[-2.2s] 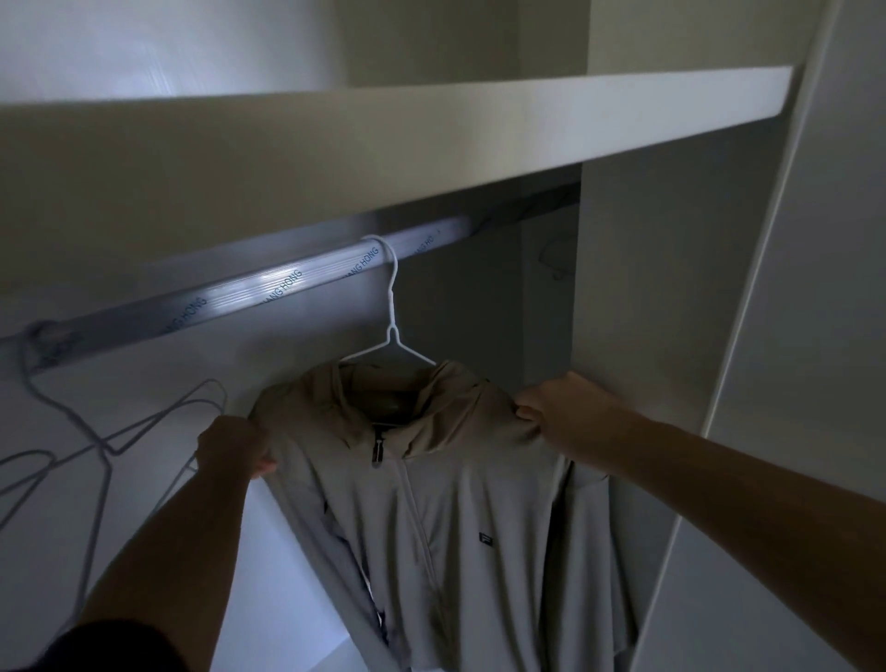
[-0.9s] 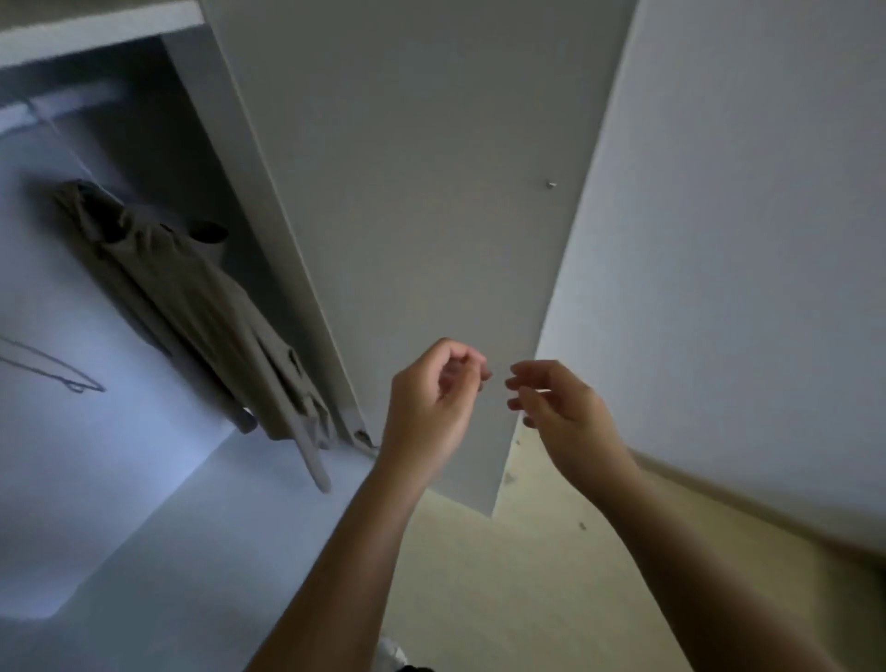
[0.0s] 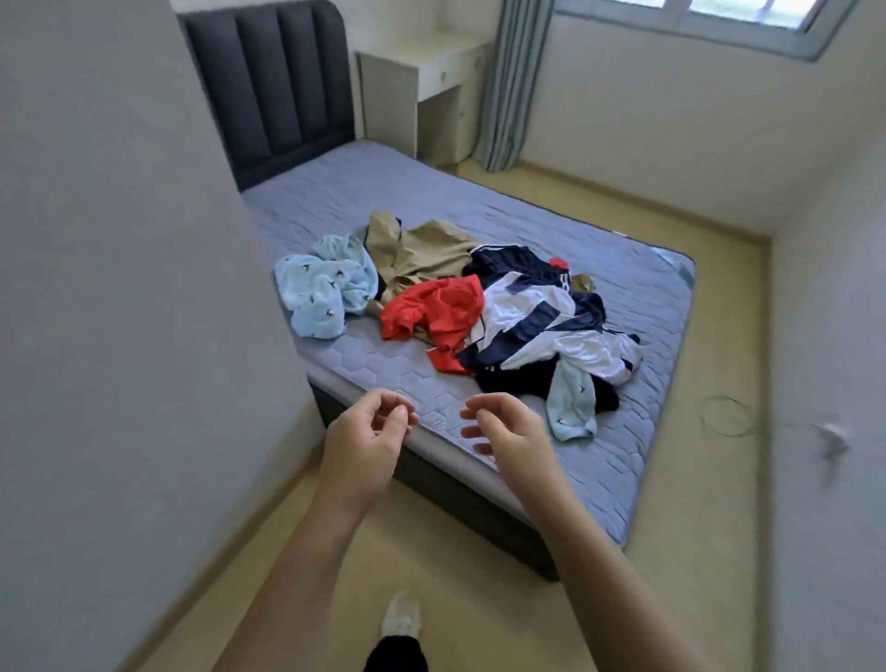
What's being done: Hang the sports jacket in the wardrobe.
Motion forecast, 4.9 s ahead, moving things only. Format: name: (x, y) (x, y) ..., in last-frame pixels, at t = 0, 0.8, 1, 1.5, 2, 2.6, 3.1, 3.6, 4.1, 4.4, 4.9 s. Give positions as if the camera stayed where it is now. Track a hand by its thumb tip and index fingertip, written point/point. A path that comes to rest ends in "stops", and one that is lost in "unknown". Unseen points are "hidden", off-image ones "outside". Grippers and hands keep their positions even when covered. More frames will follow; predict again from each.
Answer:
navy and white sports jacket: (537, 326) (537, 326) (537, 326) (531, 325) (539, 302) (592, 226) (591, 176) (568, 161) (580, 191) (579, 179) (552, 266)
left hand: (399, 411)/(415, 416) (479, 351)/(485, 351) (477, 355)/(479, 355) (488, 363)/(487, 361) (517, 331)/(519, 329) (604, 145)/(619, 120) outside outside (538, 19)/(528, 20) outside (584, 107)/(569, 97)
right hand: (480, 414)/(463, 409) (532, 365)/(522, 366) (517, 368)/(509, 369) (508, 350)/(512, 355) (538, 315)/(534, 310) (623, 86)/(620, 103) (758, 3)/(750, 10) (795, 31)/(792, 40) (774, 38)/(754, 46) outside (640, 145)/(645, 117)

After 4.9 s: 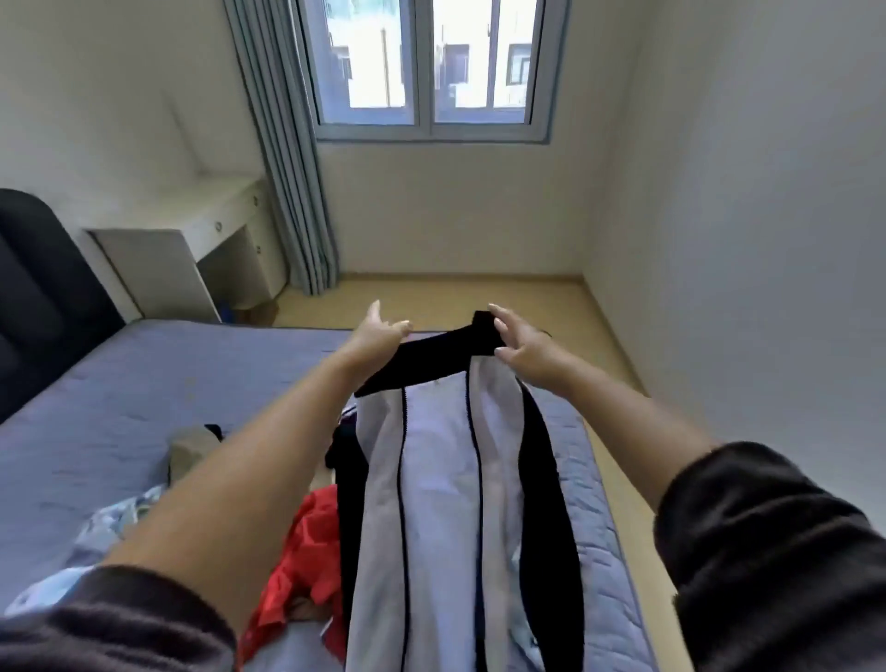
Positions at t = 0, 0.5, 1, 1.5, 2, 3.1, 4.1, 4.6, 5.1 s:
navy and white sports jacket: (450, 506) (440, 578) (433, 593) (435, 604) (437, 609) stops
left hand: (407, 326)/(379, 306) outside outside outside outside outside outside outside outside
right hand: (502, 355)/(488, 311) outside outside outside outside outside outside outside outside

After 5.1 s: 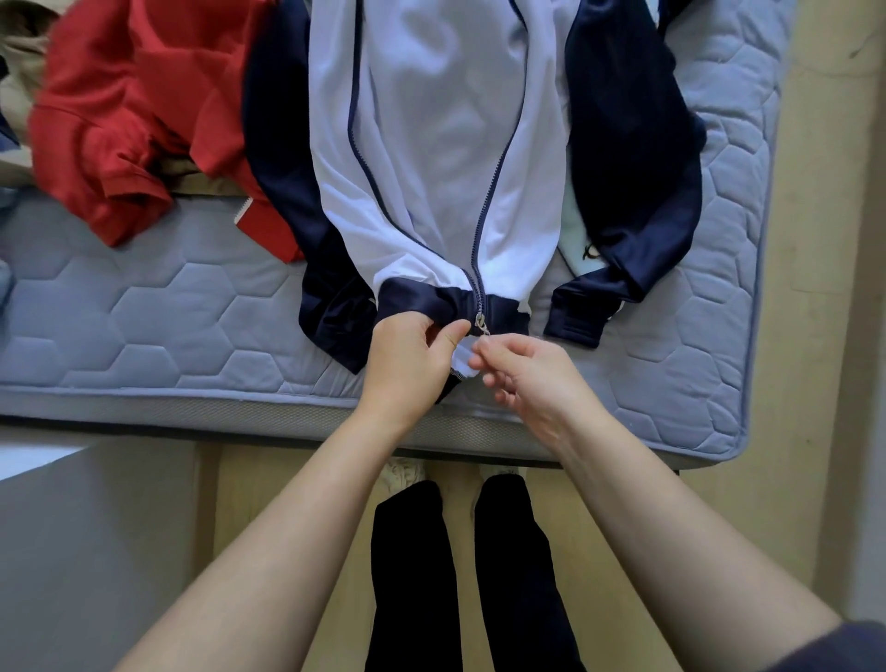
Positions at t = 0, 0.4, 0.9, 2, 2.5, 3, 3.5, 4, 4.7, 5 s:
navy and white sports jacket: (450, 159) (443, 162) (442, 129) (442, 136) (447, 136) (458, 156) (471, 178) (235, 86) hidden hidden
left hand: (462, 319)/(425, 361) (424, 352)/(388, 384) (364, 347)/(328, 355) (395, 281)/(381, 290) (429, 216)/(399, 228) (357, 148)/(369, 160) (415, 145)/(428, 117) unknown
right hand: (477, 337)/(468, 349) (480, 261)/(470, 262) (458, 188)/(448, 194) (468, 91)/(452, 96) (459, 82)/(444, 91) (474, 114)/(461, 130) (473, 232)/(462, 245) outside unknown

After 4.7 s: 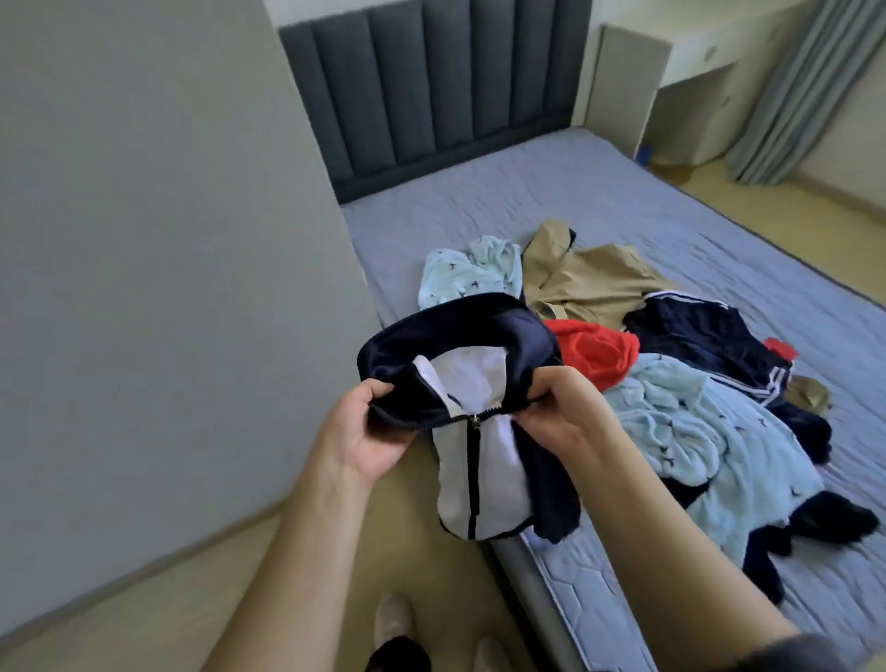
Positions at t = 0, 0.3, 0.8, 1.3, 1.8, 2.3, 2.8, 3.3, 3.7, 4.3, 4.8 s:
navy and white sports jacket: (473, 416) (278, 537) outside hidden hidden hidden hidden hidden hidden hidden hidden
left hand: (399, 391)/(415, 371) (168, 556)/(182, 511) unknown
right hand: (529, 402)/(512, 363) (356, 467)/(331, 450) outside unknown

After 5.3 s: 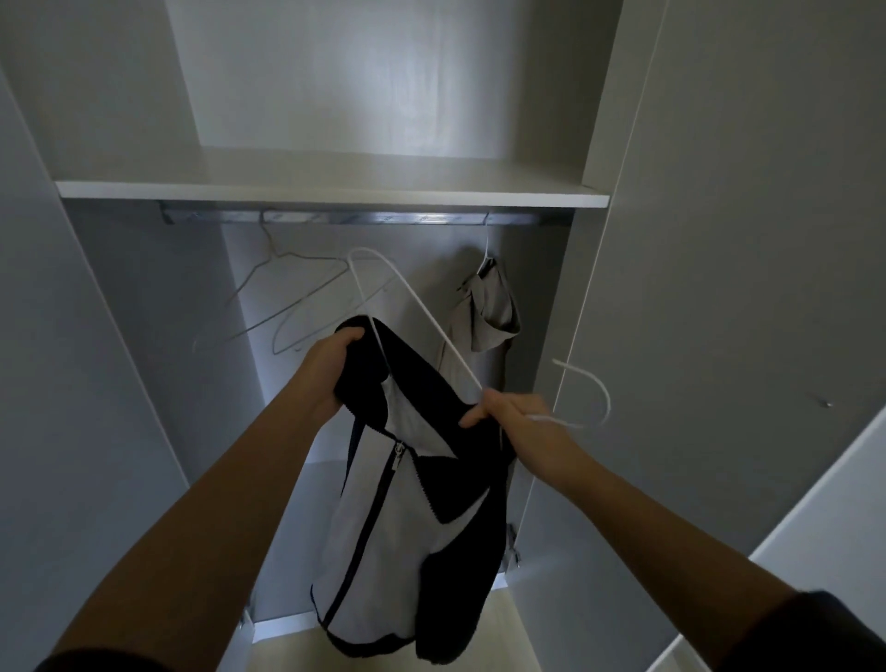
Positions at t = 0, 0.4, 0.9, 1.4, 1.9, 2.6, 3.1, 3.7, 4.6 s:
navy and white sports jacket: (413, 499) (481, 505) (549, 497) (551, 466) (542, 474) (534, 475) (542, 487) (475, 430) (427, 336)
white wire hanger: (464, 395) (469, 313) (532, 289) (557, 261) (551, 260) (614, 374) (559, 367) (500, 304) (428, 246)
left hand: (367, 333)/(382, 342) (391, 396)/(385, 402) (541, 449)/(542, 447) (541, 431)/(543, 435) (507, 402)/(517, 419) (429, 331)/(441, 319) (457, 312)/(461, 294) (399, 308)/(403, 294) (378, 275)/(376, 285)
right hand: (487, 387)/(461, 420) (477, 291)/(468, 341) (547, 265)/(542, 320) (573, 242)/(563, 295) (566, 245)/(560, 299) (603, 364)/(642, 413) (546, 359)/(581, 397) (481, 292)/(497, 325) (416, 251)/(421, 254)

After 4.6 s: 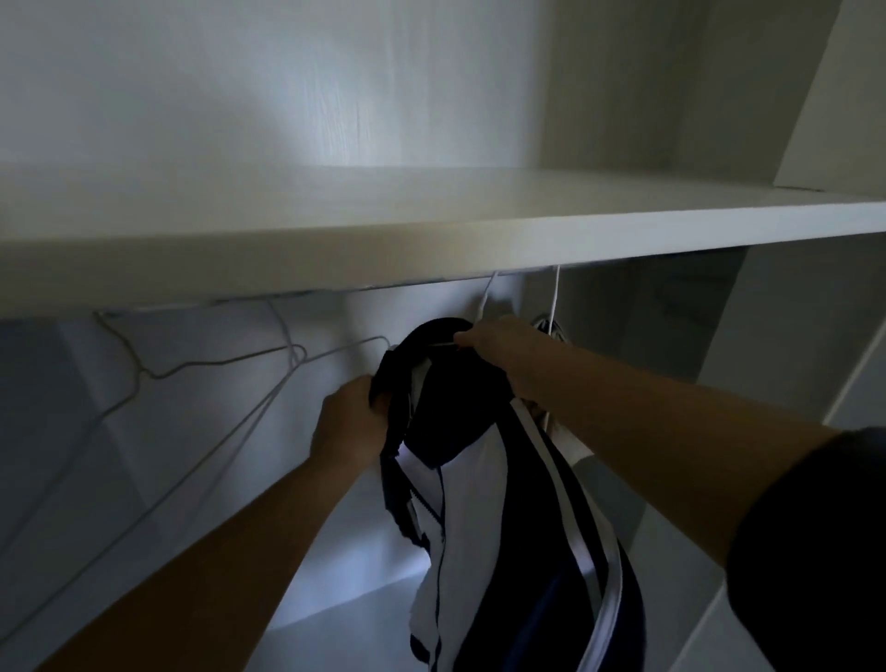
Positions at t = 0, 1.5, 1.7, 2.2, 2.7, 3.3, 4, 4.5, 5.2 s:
navy and white sports jacket: (505, 513) (475, 484) (476, 487) (479, 506) (490, 518) (466, 519) (488, 488) (500, 488) (499, 511)
white wire hanger: (478, 326) (461, 342) (461, 342) (461, 342) (461, 342) (461, 342) (461, 342) (461, 342) (455, 327)
white wire hanger: (293, 374) (293, 374) (293, 374) (293, 374) (293, 374) (293, 374) (344, 429) (334, 411) (323, 412)
left hand: (378, 387)/(380, 413) (377, 422)/(387, 424) (371, 423)/(383, 423) (376, 519)/(385, 530) (439, 573)/(420, 592) (433, 530)/(423, 533) (498, 584)/(490, 599) (500, 476)/(502, 544) (496, 352)/(475, 369)
right hand: (456, 338)/(458, 339) (445, 515)/(436, 515) (441, 514)/(437, 513) (451, 565)/(441, 568) (449, 541)/(441, 552) (448, 417)/(437, 429) (522, 391)/(512, 396) (543, 439)/(540, 433) (508, 464)/(517, 479)

